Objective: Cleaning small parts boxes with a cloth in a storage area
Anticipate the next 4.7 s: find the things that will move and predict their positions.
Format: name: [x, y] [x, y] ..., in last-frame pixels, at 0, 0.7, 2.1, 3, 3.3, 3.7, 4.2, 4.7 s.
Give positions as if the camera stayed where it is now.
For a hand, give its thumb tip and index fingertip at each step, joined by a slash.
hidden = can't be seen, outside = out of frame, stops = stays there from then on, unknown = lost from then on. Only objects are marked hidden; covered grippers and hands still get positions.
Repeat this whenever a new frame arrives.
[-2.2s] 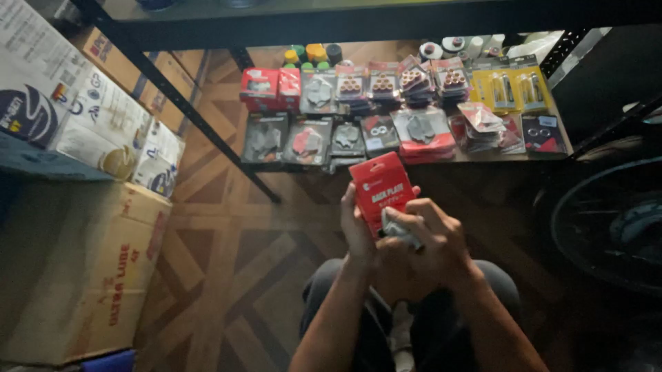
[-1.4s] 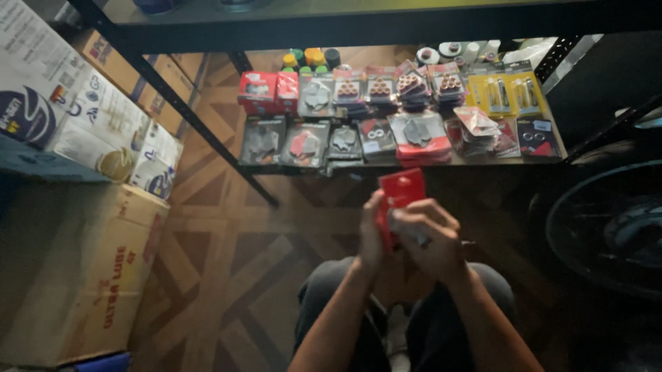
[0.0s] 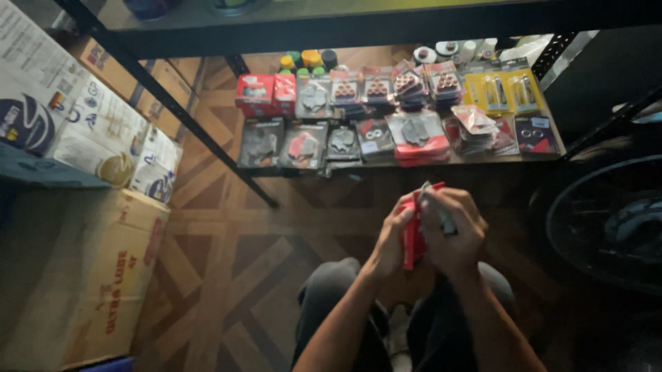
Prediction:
red back plate box: [417, 225] [416, 226] [393, 202] [397, 213] [412, 213] [408, 216] [406, 215] [394, 196]
light grey cloth: [440, 212] [447, 204] [413, 224] [424, 214] [431, 217] [436, 208] [431, 212] [438, 209]
left hand: [409, 208]/[419, 191] [405, 212]/[418, 191] [361, 187]/[382, 183] [382, 197]/[398, 168] [402, 193]/[402, 180] [396, 193]/[395, 176] [397, 197]/[395, 176] [392, 202]/[343, 176]
right hand: [419, 203]/[426, 193] [429, 189]/[431, 183] [408, 198]/[407, 189] [414, 190]/[416, 185] [419, 199]/[422, 191] [420, 197]/[421, 194] [415, 200]/[421, 202] [424, 196]/[427, 192]

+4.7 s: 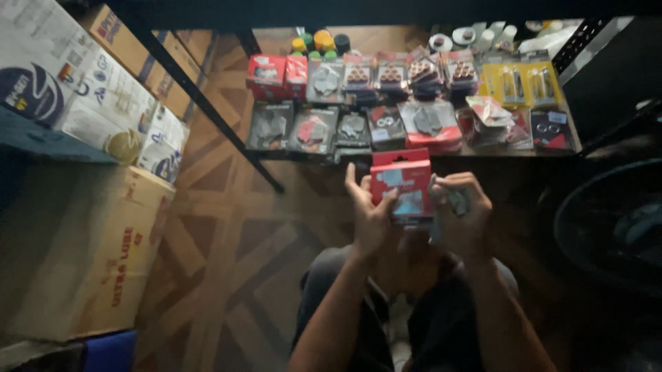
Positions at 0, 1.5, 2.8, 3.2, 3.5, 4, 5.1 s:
red back plate box: [402, 188] [385, 193] [419, 205] [420, 206] [419, 203] [418, 202] [403, 202]
light grey cloth: [447, 204] [410, 228] [433, 222] [433, 226] [431, 235] [428, 230] [451, 201]
left hand: [400, 194]/[351, 165] [353, 198]/[375, 186] [409, 219]/[426, 178] [409, 209]/[427, 177] [410, 206]/[424, 173] [412, 199]/[422, 174] [397, 194]/[391, 191]
right hand: [434, 189]/[437, 186] [401, 195]/[400, 205] [437, 188]/[434, 180] [432, 197]/[433, 191] [415, 219]/[414, 210] [416, 215]/[415, 208] [438, 185]/[444, 180]

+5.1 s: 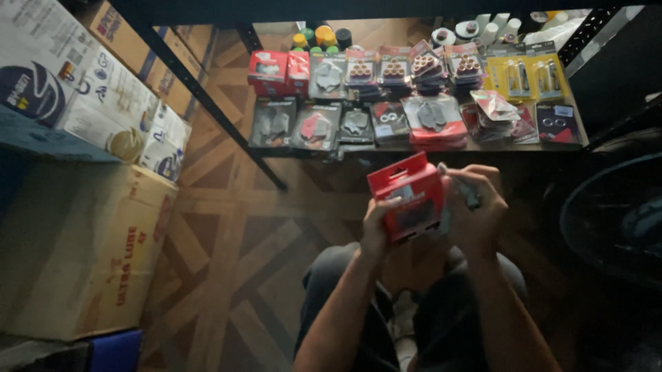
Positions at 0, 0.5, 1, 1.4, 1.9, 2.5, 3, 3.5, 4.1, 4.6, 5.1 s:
red back plate box: [408, 198] [414, 204] [381, 183] [393, 186] [381, 186] [388, 184] [387, 186] [291, 115] [271, 116] stops
red back plate box: [268, 67] [268, 67] [268, 67] [268, 67] [268, 67] [268, 67] [268, 67] [268, 67] [268, 67] [261, 66] [295, 95]
light grey cloth: [457, 196] [458, 203] [397, 213] [408, 209] [405, 218] [422, 207] [427, 190] [405, 217] [409, 212] [406, 200] [417, 199]
left hand: [402, 191]/[396, 187] [401, 188]/[400, 186] [357, 171]/[375, 184] [372, 171]/[392, 183] [360, 171]/[379, 181] [372, 174]/[387, 190] [374, 179]/[385, 198] [294, 100]/[276, 110] [268, 92]/[235, 74] [275, 74]/[239, 57] [308, 114]/[307, 115]
right hand: [443, 181]/[450, 175] [442, 189]/[442, 184] [384, 232]/[393, 209] [403, 215]/[409, 196] [397, 232]/[404, 209] [414, 206]/[423, 189] [416, 197]/[424, 181] [404, 218]/[400, 200] [409, 221]/[403, 199] [407, 212]/[399, 189] [412, 195]/[414, 175]

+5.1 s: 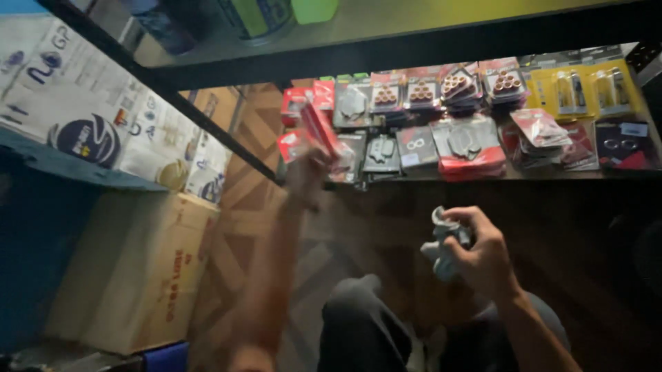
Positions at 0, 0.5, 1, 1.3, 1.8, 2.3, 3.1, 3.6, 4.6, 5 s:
red back plate box: [320, 134] [415, 236] [405, 236] [409, 244] [424, 240] [415, 249] [373, 252] [379, 249] [409, 238] [428, 245]
light grey cloth: [447, 244] [457, 267] [449, 287] [433, 290] [427, 289] [445, 258] [422, 303] [432, 290] [415, 311] [431, 304]
left hand: [334, 150]/[333, 150] [393, 233]/[409, 221] [363, 237]/[419, 217] [372, 225]/[409, 217] [389, 235]/[422, 235] [374, 231]/[406, 230] [328, 236]/[365, 230] [340, 233]/[375, 217] [368, 240]/[394, 232] [389, 247]/[415, 245]
right hand: [442, 240]/[444, 217] [446, 264]/[447, 238] [396, 301]/[401, 277] [425, 284]/[411, 268] [402, 267]/[403, 259] [429, 244]/[420, 231] [423, 266]/[419, 259] [418, 280]/[428, 262] [398, 290]/[396, 290] [401, 298]/[403, 281]

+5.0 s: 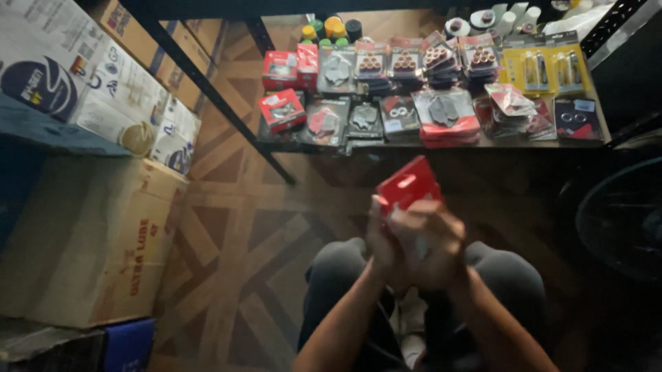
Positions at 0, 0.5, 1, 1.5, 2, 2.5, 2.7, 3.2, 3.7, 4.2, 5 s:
red back plate box: [411, 194] [419, 208] [422, 213] [422, 209] [386, 195] [407, 191] [392, 193] [380, 193] [404, 208] [402, 202] [411, 207]
light grey cloth: [417, 240] [446, 208] [454, 201] [432, 228] [406, 221] [423, 265] [425, 262] [407, 233] [434, 212] [417, 232] [439, 221]
left hand: [372, 200]/[396, 200] [392, 199]/[421, 175] [400, 206]/[424, 177] [403, 200]/[431, 177] [374, 197]/[378, 161] [357, 179]/[379, 161] [345, 189]/[397, 170] [347, 193]/[389, 176] [387, 199]/[399, 166] [382, 185]/[402, 168] [423, 222]/[402, 166]
right hand: [388, 239]/[391, 220] [428, 177]/[424, 179] [443, 181]/[442, 181] [419, 218]/[420, 204] [382, 242]/[401, 197] [433, 205]/[426, 200] [427, 205]/[424, 204] [393, 211]/[391, 204] [425, 181]/[428, 186] [402, 233]/[403, 214] [444, 189]/[440, 185]

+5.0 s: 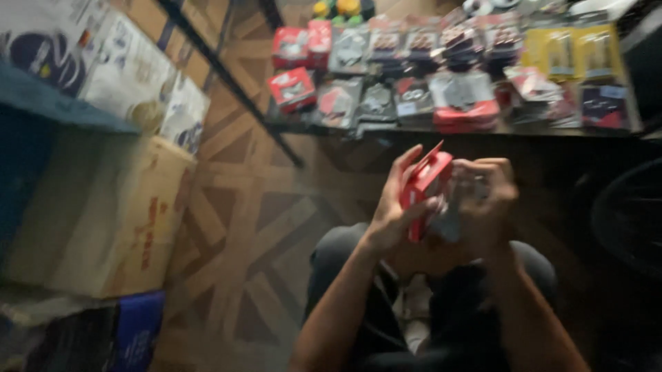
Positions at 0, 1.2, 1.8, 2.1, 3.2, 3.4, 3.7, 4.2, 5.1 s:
red back plate box: [293, 89] [293, 89] [285, 77] [282, 74] [398, 184] [398, 188] [390, 183] [414, 202] [419, 208]
red back plate box: [426, 189] [310, 228] stops
light grey cloth: [455, 205] [429, 207] [428, 194] [431, 193] [425, 219] [418, 220] [415, 227] [425, 213] [438, 210]
left hand: [439, 205]/[418, 147] [295, 204]/[288, 204] [305, 76]/[258, 70] [306, 86]/[253, 55] [375, 201]/[397, 196] [356, 183]/[393, 175] [345, 155]/[405, 184] [382, 190]/[411, 191] [390, 196]/[426, 168]
right hand: [462, 171]/[458, 167] [432, 180]/[431, 173] [428, 168]/[426, 160] [431, 165]/[430, 158] [403, 218]/[410, 210] [403, 206]/[400, 200] [383, 226]/[380, 219] [411, 201]/[412, 184] [431, 188]/[430, 182]

